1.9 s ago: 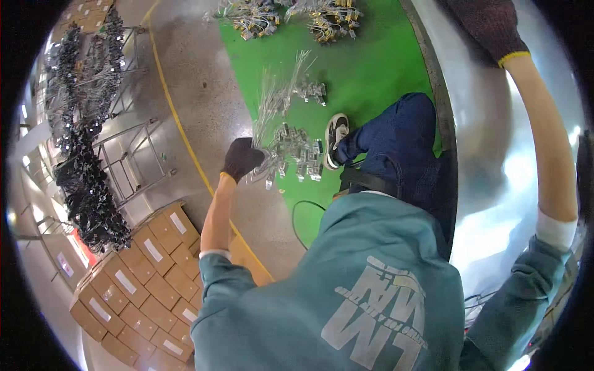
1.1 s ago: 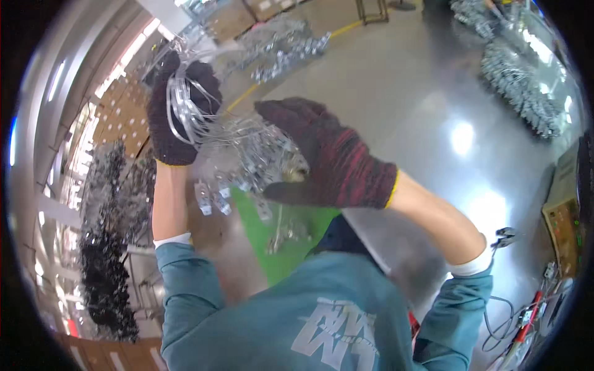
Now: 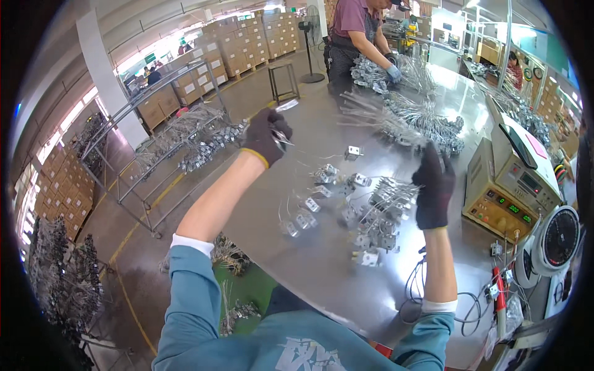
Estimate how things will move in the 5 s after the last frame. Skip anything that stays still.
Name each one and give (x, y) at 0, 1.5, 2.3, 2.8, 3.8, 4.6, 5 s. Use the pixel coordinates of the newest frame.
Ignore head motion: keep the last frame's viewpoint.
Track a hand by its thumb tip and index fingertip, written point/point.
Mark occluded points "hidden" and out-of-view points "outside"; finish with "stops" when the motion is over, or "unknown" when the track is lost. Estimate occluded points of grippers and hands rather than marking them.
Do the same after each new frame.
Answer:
large bundle of wired metal connectors: (390, 199) (374, 219) (381, 203) (379, 207) (372, 221) (407, 242) (423, 226)
small bundle of wired metal connectors: (302, 181) (269, 141) stops
left hand: (280, 106)/(277, 114) (319, 154)/(326, 152) (342, 246)/(352, 244) (331, 232)/(332, 231) (349, 181)/(353, 182) (385, 179)/(386, 185) (403, 168)/(402, 176)
right hand: (424, 155)/(424, 148) (335, 207)/(349, 207) (349, 218)/(347, 216) (323, 226)/(322, 220) (388, 267)/(404, 226) (407, 303)/(426, 259) (440, 278)/(453, 239)

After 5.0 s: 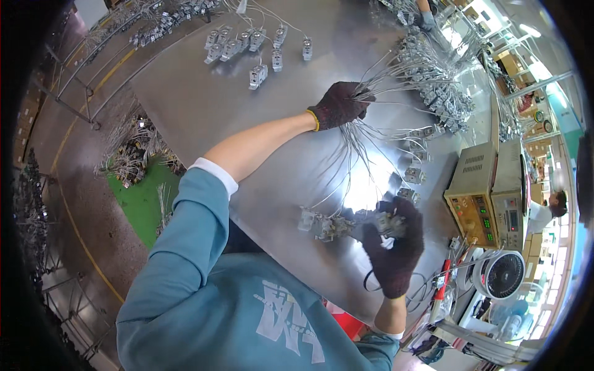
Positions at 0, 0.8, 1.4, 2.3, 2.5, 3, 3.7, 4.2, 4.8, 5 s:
large bundle of wired metal connectors: (369, 167) (368, 165) (335, 159) (320, 147) (320, 149) (317, 145) (304, 152) (311, 171) (321, 179) (322, 181)
left hand: (371, 100)/(367, 106) (364, 101)/(365, 103) (338, 87)/(340, 91) (321, 84)/(324, 89) (325, 85)/(329, 91) (322, 79)/(325, 81) (301, 129)/(322, 122) (330, 153)/(349, 157) (345, 157)/(366, 165) (340, 156)/(363, 165)
right hand: (368, 228)/(394, 199) (390, 209)/(427, 185) (361, 203)/(378, 183) (386, 121)/(396, 110) (389, 124)/(395, 119) (377, 140)/(374, 132) (370, 137)/(370, 124) (378, 174)/(378, 163) (391, 218)/(407, 213) (397, 220)/(407, 216)

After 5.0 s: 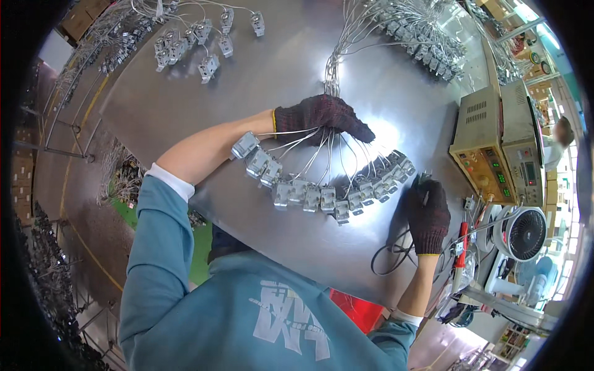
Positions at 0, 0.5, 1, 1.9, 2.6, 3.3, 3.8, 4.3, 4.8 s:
large bundle of wired metal connectors: (325, 162) (324, 159) (325, 157) (323, 157) (325, 154) (333, 152) (339, 150) (344, 149) (354, 148)
black corded test probe: (424, 187) (432, 193) (425, 182) (412, 186) (411, 198) (406, 205) (397, 194) (392, 200) (393, 202)
left hand: (339, 131)/(366, 136) (343, 127)/(367, 134) (347, 125)/(369, 126) (346, 126)/(366, 124) (343, 117)/(367, 124) (353, 119)/(378, 122) (353, 114)/(378, 118) (337, 116)/(378, 112) (335, 120)/(379, 108)
right hand: (414, 190)/(424, 183) (428, 192)/(432, 180) (419, 185)/(423, 167) (410, 192)/(413, 176) (402, 199)/(408, 184) (395, 204)/(402, 190) (392, 198)/(397, 184) (390, 203)/(395, 190) (390, 206)/(396, 192)

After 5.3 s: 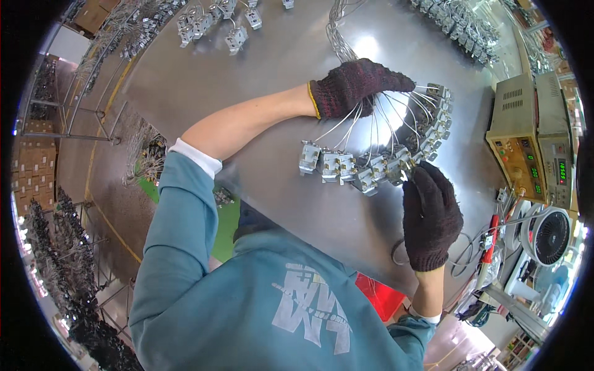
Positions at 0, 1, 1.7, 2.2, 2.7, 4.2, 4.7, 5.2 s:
large bundle of wired metal connectors: (388, 128) (395, 127) (402, 126) (408, 128) (407, 126) (425, 107) stops
black corded test probe: (412, 184) (420, 179) (422, 201) (426, 203) (426, 200) (424, 183) (424, 184) (439, 198)
left hand: (367, 105)/(413, 87) (368, 98)/(412, 75) (383, 94)/(422, 73) (385, 96)/(422, 74) (382, 92)/(420, 72) (371, 184)/(433, 154) (374, 186)/(433, 158) (379, 187)/(434, 159)
right hand: (412, 189)/(418, 173) (412, 191)/(419, 177) (418, 206)/(421, 189) (421, 201)/(423, 187) (421, 200)/(425, 185) (427, 191)/(430, 175) (427, 194)/(428, 179) (426, 199)/(432, 183)

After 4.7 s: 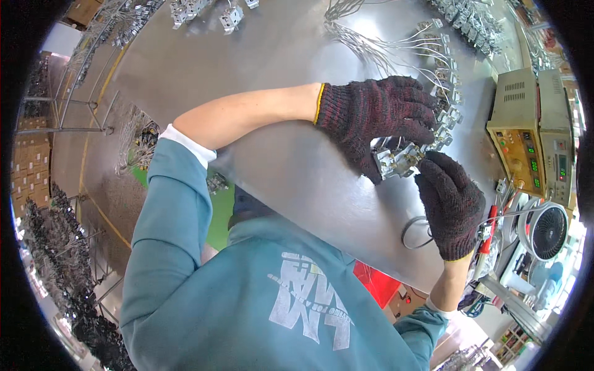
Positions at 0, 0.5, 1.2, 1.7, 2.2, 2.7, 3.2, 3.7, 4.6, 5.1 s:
large bundle of wired metal connectors: (425, 91) (427, 90) (427, 89) (426, 88) (425, 85) (428, 86) (428, 84) (429, 83) (426, 75) (417, 75)
black corded test probe: (423, 171) (438, 185) (439, 177) (438, 174) (424, 173) (423, 171) (428, 173) (429, 189) (414, 169) (464, 174)
left hand: (372, 171)/(432, 144) (376, 173)/(434, 145) (383, 171)/(436, 145) (382, 172)/(434, 149) (383, 171)/(430, 148) (384, 169)/(418, 141) (393, 169)/(423, 136) (398, 166)/(417, 130) (400, 158)/(424, 120) (389, 157)/(441, 121)
right hand: (426, 181)/(427, 166) (425, 186)/(431, 170) (434, 179)/(436, 164) (434, 177)/(435, 162) (434, 184)/(434, 169) (436, 181)/(435, 163) (428, 181)/(432, 164) (418, 187)/(425, 170) (419, 173)/(418, 155) (453, 164)/(457, 157)

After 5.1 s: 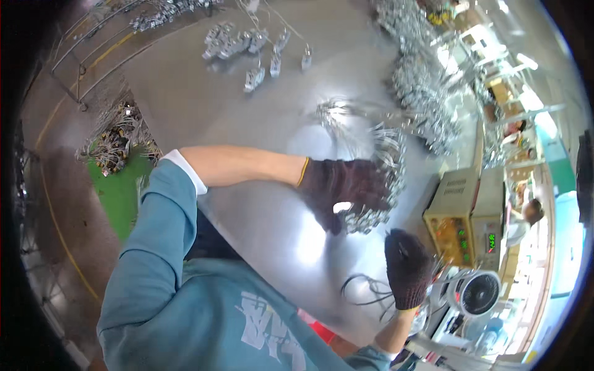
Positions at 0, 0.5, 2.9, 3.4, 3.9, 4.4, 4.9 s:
small bundle of wired metal connectors: (251, 39) (251, 39) (272, 34) (378, 107) (364, 200) (372, 221) (357, 172)
black corded test probe: (400, 248) (395, 231) stops
left hand: (336, 230)/(387, 206) (356, 158)/(363, 135) (387, 119)/(384, 113) (411, 192)/(408, 184) (433, 142)/(417, 160) (424, 232)/(436, 216) (298, 192)/(314, 197)
right hand: (391, 241)/(395, 235) (399, 220)/(409, 210) (319, 6)/(305, 19) (427, 88)/(410, 93) (380, 194)/(378, 194) (339, 208)/(343, 180) (323, 170)/(324, 166)

